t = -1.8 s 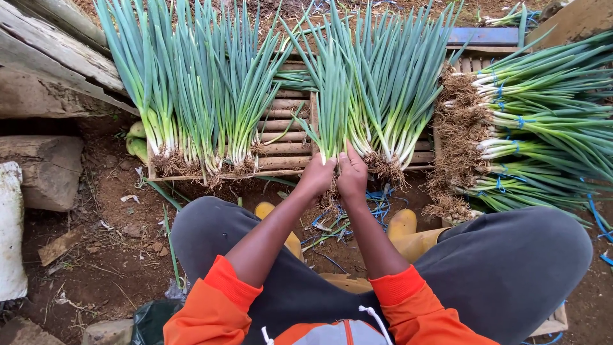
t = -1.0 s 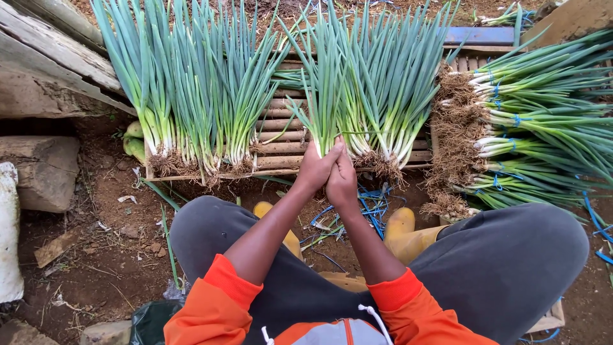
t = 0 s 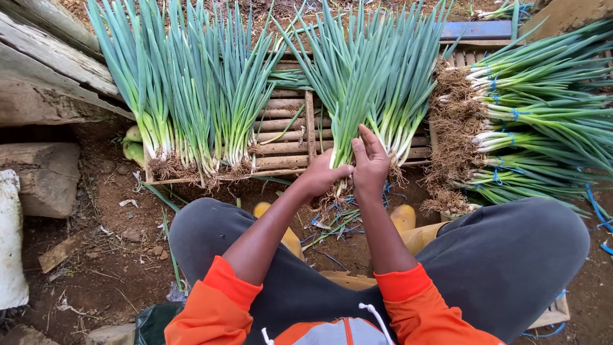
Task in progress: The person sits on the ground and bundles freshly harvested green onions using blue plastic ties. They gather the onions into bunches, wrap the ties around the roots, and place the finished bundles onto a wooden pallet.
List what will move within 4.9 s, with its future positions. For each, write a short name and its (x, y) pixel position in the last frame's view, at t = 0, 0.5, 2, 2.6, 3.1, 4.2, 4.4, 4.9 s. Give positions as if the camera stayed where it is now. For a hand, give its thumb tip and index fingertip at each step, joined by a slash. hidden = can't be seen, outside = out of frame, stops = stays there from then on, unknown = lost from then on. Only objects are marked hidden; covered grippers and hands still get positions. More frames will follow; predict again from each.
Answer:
bunch of green onions: (349, 125) (355, 126) (289, 120) (291, 125) (318, 121) (275, 109) (270, 110) (280, 109)
left hand: (358, 169)/(346, 154) (343, 171)/(329, 138) (311, 137)/(312, 142) (319, 130)/(299, 133) (343, 165)/(332, 171) (298, 123)/(289, 128) (298, 117)/(281, 122) (306, 116)/(299, 120)
right hand: (355, 141)/(362, 127) (338, 145)/(369, 136) (311, 190)/(338, 145) (306, 189)/(307, 193) (316, 181)/(310, 180) (371, 188)/(371, 188) (374, 202)/(370, 197) (380, 208)/(377, 199)

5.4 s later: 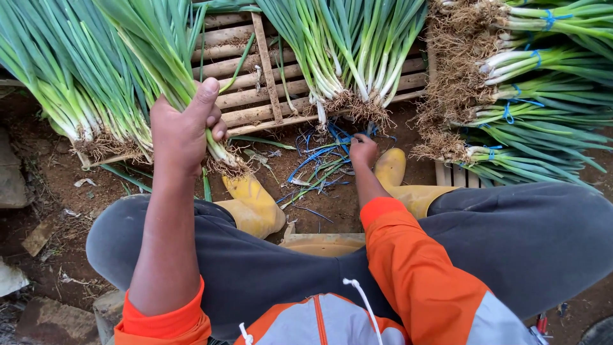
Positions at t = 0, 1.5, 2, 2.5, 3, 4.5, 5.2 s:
bunch of green onions: (172, 77) (172, 107) (189, 98) (215, 87) (277, 71) (290, 55) (228, 70)
blue plastic tie: (345, 142) (315, 163) (307, 173) hidden hidden hidden hidden
left hand: (212, 75)/(213, 96) (218, 115)/(216, 131) (233, 132)/(234, 140) (263, 149)/(260, 149) (306, 151)/(297, 165) (310, 130)/(300, 136) (298, 129)/(294, 120)
right hand: (353, 140)/(353, 138) (319, 170)/(320, 169) (316, 165)/(306, 165) (302, 153)/(294, 151) (298, 140)/(289, 139) (314, 145)/(307, 142) (304, 150)/(295, 149)

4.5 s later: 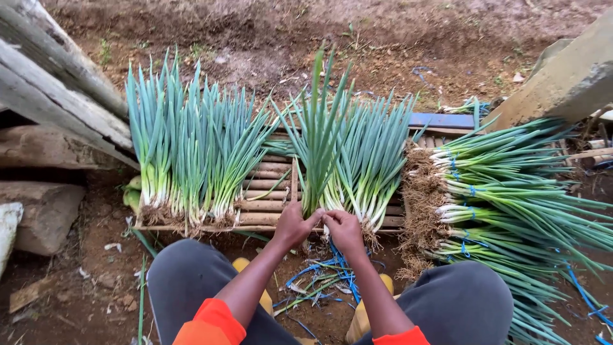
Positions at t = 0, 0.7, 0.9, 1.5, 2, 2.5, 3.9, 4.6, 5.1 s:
bunch of green onions: (317, 168) (284, 165) (279, 164) (272, 168) (272, 171) (278, 171) (312, 169) (311, 179) (305, 188)
left hand: (320, 212)/(312, 218) (315, 203)/(312, 204) (312, 200)/(307, 199) (311, 198)/(312, 202) (309, 192)/(313, 202) (304, 182)/(313, 195) (329, 204)/(313, 207) (324, 219)/(306, 224) (323, 227)/(293, 223)
right hand: (322, 221)/(317, 220) (316, 220)/(310, 219) (315, 221)/(309, 219) (309, 225)/(303, 217) (306, 224)/(302, 216) (304, 234)/(303, 224) (321, 213)/(318, 216) (322, 228)/(316, 226) (318, 233)/(315, 234)

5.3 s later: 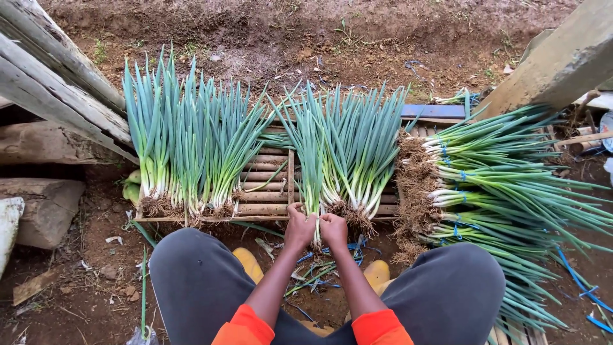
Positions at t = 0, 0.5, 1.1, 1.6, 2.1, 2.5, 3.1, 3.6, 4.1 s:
left hand: (313, 216)/(300, 207) (313, 215)/(303, 209) (316, 219)/(319, 217) (321, 226)/(324, 222) (316, 211)/(317, 214) (319, 208)/(319, 214) (316, 214)/(320, 199) (324, 216)/(330, 210) (317, 217)/(317, 206)
right hand: (318, 223)/(315, 222) (318, 222)/(316, 221) (320, 223)/(318, 223) (322, 223)/(320, 225) (328, 215)/(330, 206) (316, 219)/(316, 210) (328, 211)/(328, 210) (320, 215)/(317, 217) (319, 218)/(315, 218)

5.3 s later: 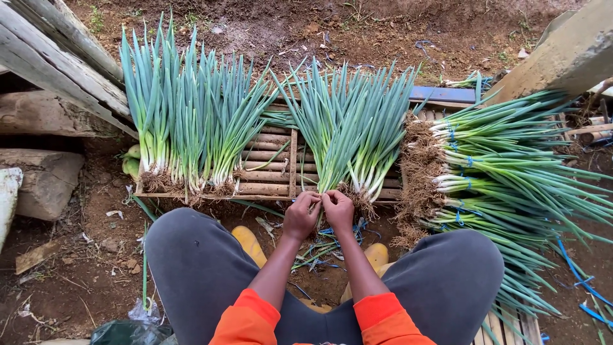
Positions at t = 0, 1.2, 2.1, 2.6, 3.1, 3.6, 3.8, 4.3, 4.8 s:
bunch of green onions: (334, 163) (312, 160) (314, 163) (312, 162) (312, 161) (312, 161) (309, 160) (303, 182) (305, 185)
left hand: (321, 202)/(319, 203) (314, 197)/(316, 198) (315, 195)/(318, 195) (314, 195)/(317, 194) (315, 191)/(314, 191) (306, 188)/(308, 191) (303, 188)/(305, 192) (299, 201)/(301, 204) (303, 206)/(304, 209)
right hand: (324, 197)/(321, 196) (323, 198)/(322, 184) (331, 195)/(325, 196) (320, 198)/(319, 195) (322, 195)/(320, 196) (323, 195)/(320, 196) (323, 197)/(320, 199) (327, 203)/(325, 206) (339, 203)/(332, 199)

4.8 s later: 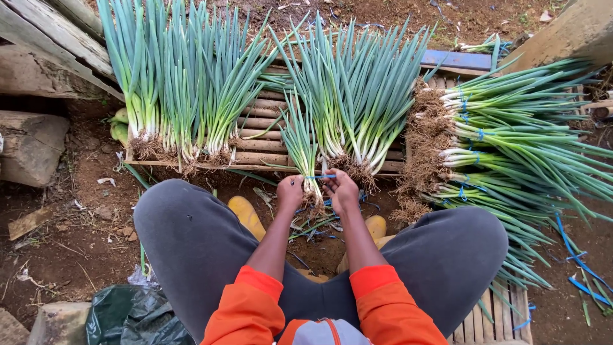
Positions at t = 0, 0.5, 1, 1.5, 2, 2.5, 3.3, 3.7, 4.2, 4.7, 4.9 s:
left hand: (302, 178)/(303, 180) (303, 174)/(304, 177) (306, 180)/(304, 183) (308, 185)/(307, 185) (307, 185)/(307, 187) (307, 180)/(309, 183) (312, 180)/(313, 177) (313, 181)/(304, 179) (314, 182)/(313, 180) (320, 192)/(320, 190) (319, 191)/(319, 190)
right hand: (339, 175)/(332, 171) (318, 177)/(317, 172) (321, 176)/(320, 180) (318, 178)/(317, 179) (321, 178)/(320, 181) (322, 179)/(320, 184) (319, 176)/(320, 173) (318, 177)/(323, 173) (318, 181)/(320, 173) (322, 190)/(321, 169) (322, 189)/(323, 161)

